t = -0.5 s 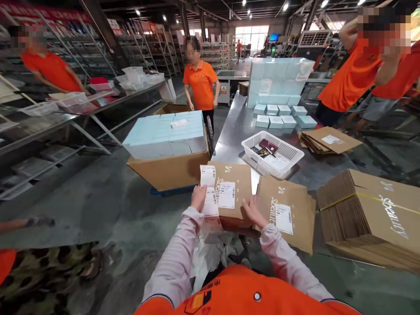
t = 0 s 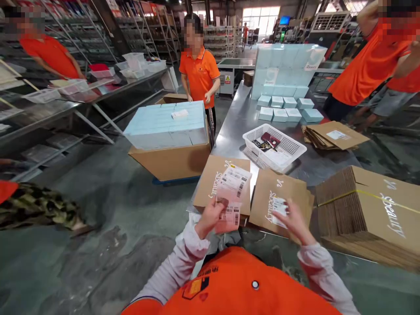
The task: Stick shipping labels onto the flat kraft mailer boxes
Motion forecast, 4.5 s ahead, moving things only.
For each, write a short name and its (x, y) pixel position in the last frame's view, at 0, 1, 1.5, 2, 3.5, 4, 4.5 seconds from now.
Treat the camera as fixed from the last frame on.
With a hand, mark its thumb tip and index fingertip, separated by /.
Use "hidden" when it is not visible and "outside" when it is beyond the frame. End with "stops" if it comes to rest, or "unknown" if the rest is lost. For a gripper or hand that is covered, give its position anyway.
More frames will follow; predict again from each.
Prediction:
strip of shipping labels: (230, 197) (217, 223) (209, 228) (208, 219) (204, 192) (219, 204) (238, 221)
flat kraft mailer box: (222, 183) (222, 183) (222, 183) (222, 183) (222, 183) (263, 176) (282, 205)
left hand: (228, 200)/(228, 199) (211, 222)/(210, 216) (204, 224)/(203, 219) (205, 216)/(204, 212) (202, 191)/(204, 196) unknown
right hand: (274, 213)/(281, 201) (284, 68)/(244, 111) unknown

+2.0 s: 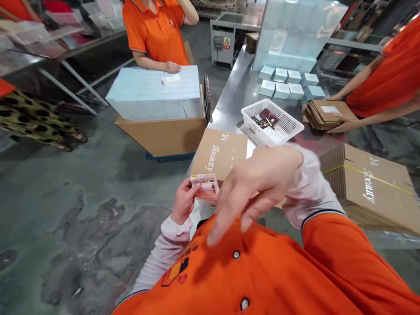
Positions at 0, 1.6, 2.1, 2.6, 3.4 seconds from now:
strip of shipping labels: (205, 186) (201, 162) (215, 174) (234, 188) (234, 188)
flat kraft mailer box: (220, 155) (220, 155) (261, 150) (275, 178) (275, 178)
left hand: (202, 182)/(201, 179) (198, 161)/(200, 167) unknown
right hand: (227, 204)/(217, 192) (217, 176)/(217, 166) (282, 171)/(288, 167) (231, 182)/(230, 177) (231, 187)/(227, 183)

